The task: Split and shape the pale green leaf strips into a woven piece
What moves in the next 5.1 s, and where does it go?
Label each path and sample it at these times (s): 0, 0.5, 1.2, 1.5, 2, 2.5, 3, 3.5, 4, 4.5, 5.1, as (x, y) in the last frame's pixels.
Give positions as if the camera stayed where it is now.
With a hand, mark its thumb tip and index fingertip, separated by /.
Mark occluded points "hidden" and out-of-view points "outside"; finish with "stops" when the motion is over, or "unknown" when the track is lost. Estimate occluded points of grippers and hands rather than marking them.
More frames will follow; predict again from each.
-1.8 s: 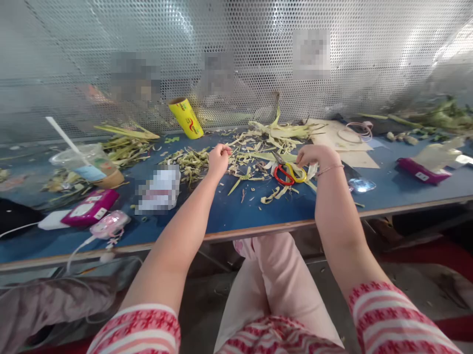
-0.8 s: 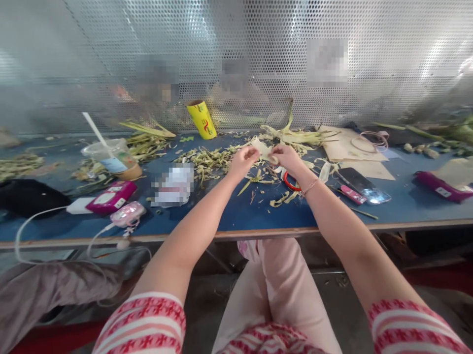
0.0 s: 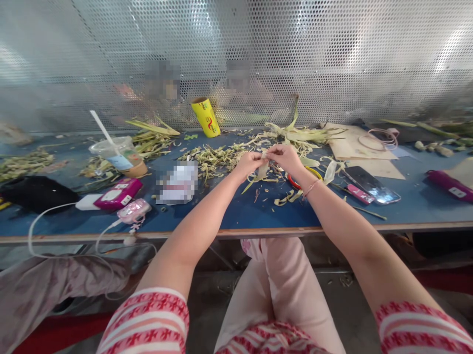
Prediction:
red and yellow scissors: (302, 177) (301, 177) (298, 151) (275, 162) (273, 161) (276, 162) (278, 162) (280, 161) (303, 168) (314, 167) (314, 167)
pale leaf strip: (263, 165) (255, 150) (243, 143) (240, 140) (252, 143) (253, 143) (252, 144) (253, 148) (253, 145) (263, 159) (266, 162)
left hand: (270, 160)/(268, 164) (257, 150)/(257, 152) (247, 144)/(246, 150) (243, 138)/(242, 149) (255, 142)/(250, 153) (254, 143)/(250, 154) (259, 145)/(252, 156) (263, 147)/(254, 157) (256, 145)/(257, 146) (271, 156)/(266, 153) (266, 151)/(265, 153)
right hand: (266, 155)/(265, 156) (298, 173)/(301, 172) (293, 151)/(298, 148) (262, 162)/(270, 154) (260, 164)/(267, 157) (261, 162)/(269, 160) (263, 162)/(270, 160) (264, 160)/(271, 160) (295, 157)/(297, 150) (268, 152)/(265, 150) (269, 153)/(263, 152)

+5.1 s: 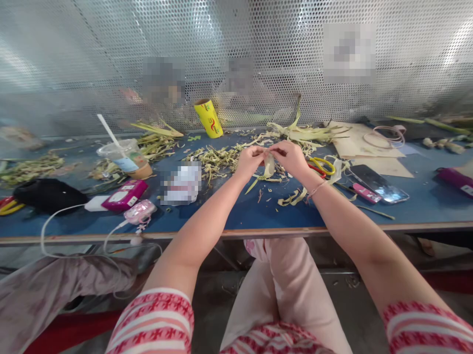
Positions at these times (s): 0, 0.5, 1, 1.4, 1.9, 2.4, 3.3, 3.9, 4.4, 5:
pale leaf strip: (269, 162) (268, 160) (311, 132) (297, 133) (267, 163) (273, 162) stops
right hand: (272, 152)/(266, 152) (273, 153)/(266, 152) (315, 127)/(315, 125) (302, 130)/(306, 129) (269, 156)/(268, 154) (272, 154)/(267, 152) (266, 148)/(271, 154) (266, 152)/(268, 155) (271, 152)/(266, 153) (274, 155)/(267, 155)

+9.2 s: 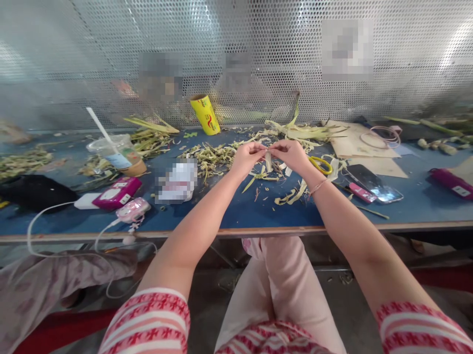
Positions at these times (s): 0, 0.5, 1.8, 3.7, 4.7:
red and yellow scissors: (319, 165) (319, 165) (319, 165) (307, 168) (265, 159)
pale leaf strip: (268, 159) (269, 161) (272, 160) (259, 150) (228, 131)
left hand: (270, 151)/(266, 150) (268, 155)/(264, 151) (268, 156)/(262, 151) (262, 148)/(260, 145) (233, 134)/(234, 129)
right hand: (268, 151)/(266, 152) (269, 154)/(267, 154) (268, 152)/(267, 153) (301, 168)/(313, 149) (258, 165)/(268, 145)

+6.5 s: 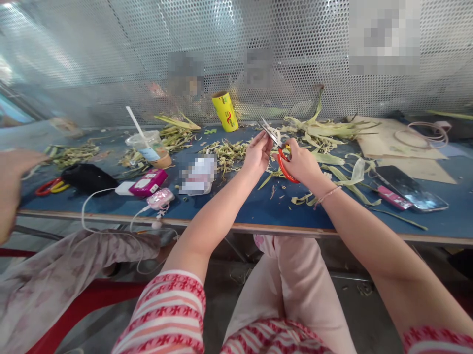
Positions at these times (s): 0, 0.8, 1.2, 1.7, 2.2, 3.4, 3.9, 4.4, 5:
red and yellow scissors: (282, 153) (306, 146) (300, 154) (301, 155) hidden (345, 161) stops
pale leaf strip: (266, 133) (267, 138) (270, 141) (270, 141) (271, 140) (286, 153) stops
left hand: (268, 134)/(266, 126) (268, 138)/(266, 136) (271, 141)/(266, 139) (272, 142)/(266, 139) (273, 141)/(268, 139) (288, 156)/(277, 149) (287, 157)/(279, 152) stops
right hand: (275, 154)/(283, 146) (292, 151)/(299, 139) (287, 160)/(291, 148) (287, 159)/(290, 149) unknown

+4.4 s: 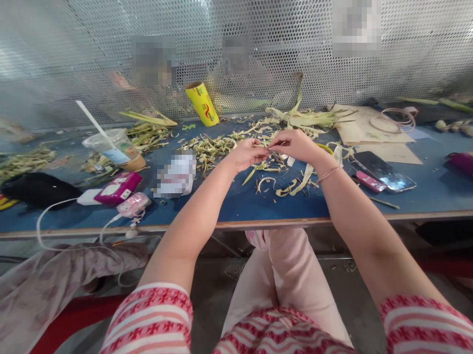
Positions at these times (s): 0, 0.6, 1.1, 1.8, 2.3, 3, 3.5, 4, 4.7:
pale leaf strip: (267, 148) (267, 148) (279, 134) (275, 128) (273, 128) (282, 125) (272, 128) (270, 128) (274, 142)
narrow green leaf strip: (249, 176) (249, 176) (248, 178) (262, 136) stops
left hand: (269, 152)/(260, 143) (269, 151)/(260, 146) (263, 175)/(259, 168) (271, 138)/(264, 138) (269, 136)/(261, 133) (264, 134)/(254, 132) (259, 136)/(255, 133) (268, 139)/(260, 133) (274, 139)/(268, 136)
right hand: (270, 148)/(267, 149) (269, 147)/(267, 150) (278, 135)/(275, 138) (275, 122)/(273, 126) (273, 126)/(274, 129) (279, 123)/(278, 127) (274, 128)/(271, 131) (273, 128)/(270, 130) (266, 132)/(266, 134)

